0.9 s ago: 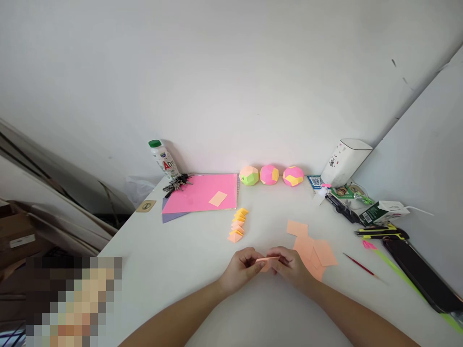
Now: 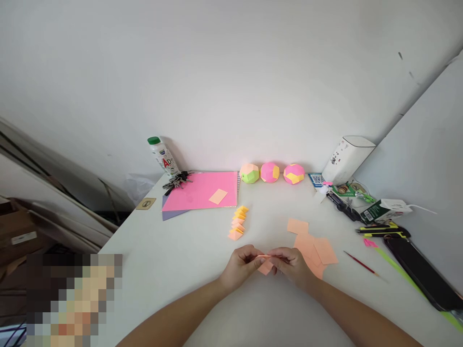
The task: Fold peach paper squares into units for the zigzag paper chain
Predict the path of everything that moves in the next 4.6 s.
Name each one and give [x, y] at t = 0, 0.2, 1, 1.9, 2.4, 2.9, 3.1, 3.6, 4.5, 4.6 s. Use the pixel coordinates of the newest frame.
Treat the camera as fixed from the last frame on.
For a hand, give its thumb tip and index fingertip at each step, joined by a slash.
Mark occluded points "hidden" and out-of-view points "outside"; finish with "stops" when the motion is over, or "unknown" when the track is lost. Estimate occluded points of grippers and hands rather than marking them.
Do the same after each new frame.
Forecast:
left hand: [264, 257]/[265, 261] [264, 256]/[263, 264] [264, 257]/[263, 264] [265, 259]/[259, 264] [261, 260]/[257, 262] [263, 263]/[258, 267] [258, 257]/[251, 261] [258, 247]/[263, 257] [261, 256]/[260, 237] [263, 260]/[259, 234]
right hand: [270, 258]/[265, 257] [270, 258]/[265, 258] [269, 259]/[265, 260] [267, 260]/[263, 263] [268, 259]/[266, 263] [272, 263]/[273, 266] [276, 255]/[278, 258] [271, 253]/[272, 262] [270, 253]/[269, 258] [270, 254]/[269, 258]

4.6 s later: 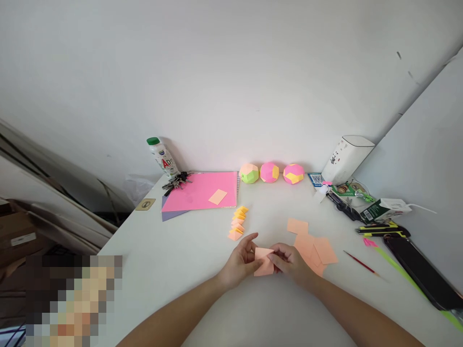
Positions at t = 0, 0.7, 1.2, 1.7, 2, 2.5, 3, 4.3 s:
left hand: [263, 260]/[259, 234] [267, 266]/[261, 261] [264, 260]/[255, 257] [261, 264]/[269, 251] [261, 262]/[265, 246] [265, 260]/[269, 260] [263, 260]/[268, 262] [262, 259]/[265, 267]
right hand: [270, 254]/[268, 259] [269, 258]/[273, 262] [268, 262]/[277, 268] [267, 262]/[273, 268] [268, 261]/[272, 268] [271, 257]/[272, 254] [272, 255]/[270, 257] [272, 256]/[273, 259]

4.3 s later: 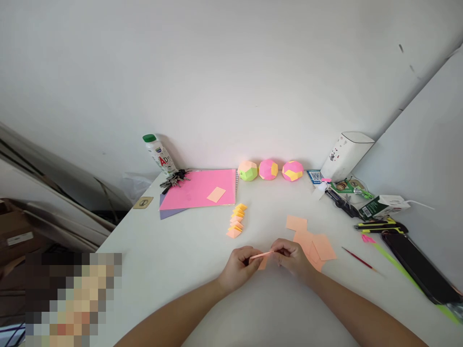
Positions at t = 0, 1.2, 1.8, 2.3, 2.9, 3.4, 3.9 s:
right hand: [271, 253]/[272, 256] [277, 244]/[271, 247] [276, 246]/[272, 250] [276, 247]/[272, 251] [277, 247]/[275, 252] [279, 246]/[276, 250] [281, 249]/[279, 253]

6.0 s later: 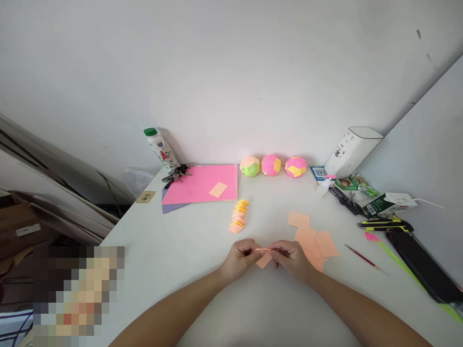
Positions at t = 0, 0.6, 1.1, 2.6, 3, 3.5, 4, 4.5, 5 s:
left hand: [264, 250]/[263, 258] [262, 249]/[266, 258] [266, 254]/[263, 258] [255, 236]/[253, 246] [264, 247]/[259, 254] [267, 257]/[268, 244] [262, 250]/[260, 248] [264, 257]/[268, 242] [263, 256]/[266, 241]
right hand: [271, 251]/[267, 254] [271, 251]/[268, 255] [268, 254]/[265, 257] [273, 245]/[272, 251] [272, 248]/[268, 247] [269, 251]/[266, 244] [268, 254]/[266, 243] [269, 253]/[277, 260] [270, 251]/[276, 260]

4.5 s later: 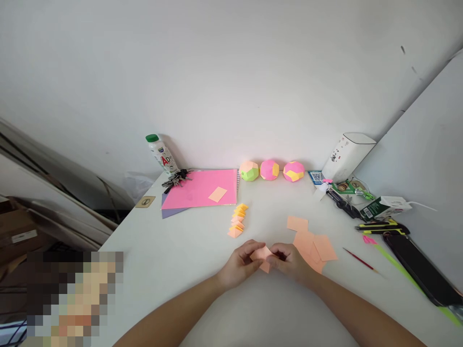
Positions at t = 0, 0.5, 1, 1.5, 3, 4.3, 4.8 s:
left hand: [263, 260]/[267, 246] [261, 259]/[265, 245] [260, 253]/[259, 248] [263, 259]/[268, 247] [264, 257]/[269, 265] stops

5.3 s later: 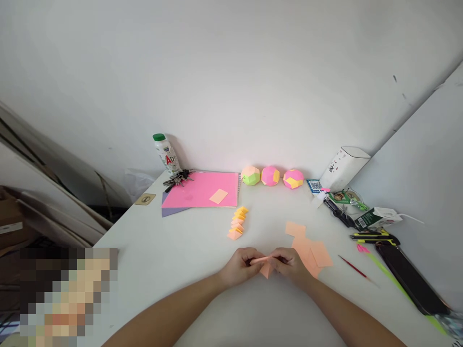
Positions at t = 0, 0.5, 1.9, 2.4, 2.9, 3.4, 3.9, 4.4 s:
left hand: [264, 262]/[266, 267] [265, 258]/[266, 257] [263, 253]/[263, 249] [262, 253]/[264, 251] [262, 251]/[259, 252] stops
right hand: [269, 257]/[269, 264] [269, 256]/[268, 259] [265, 251]/[261, 253] [263, 252]/[261, 256] stops

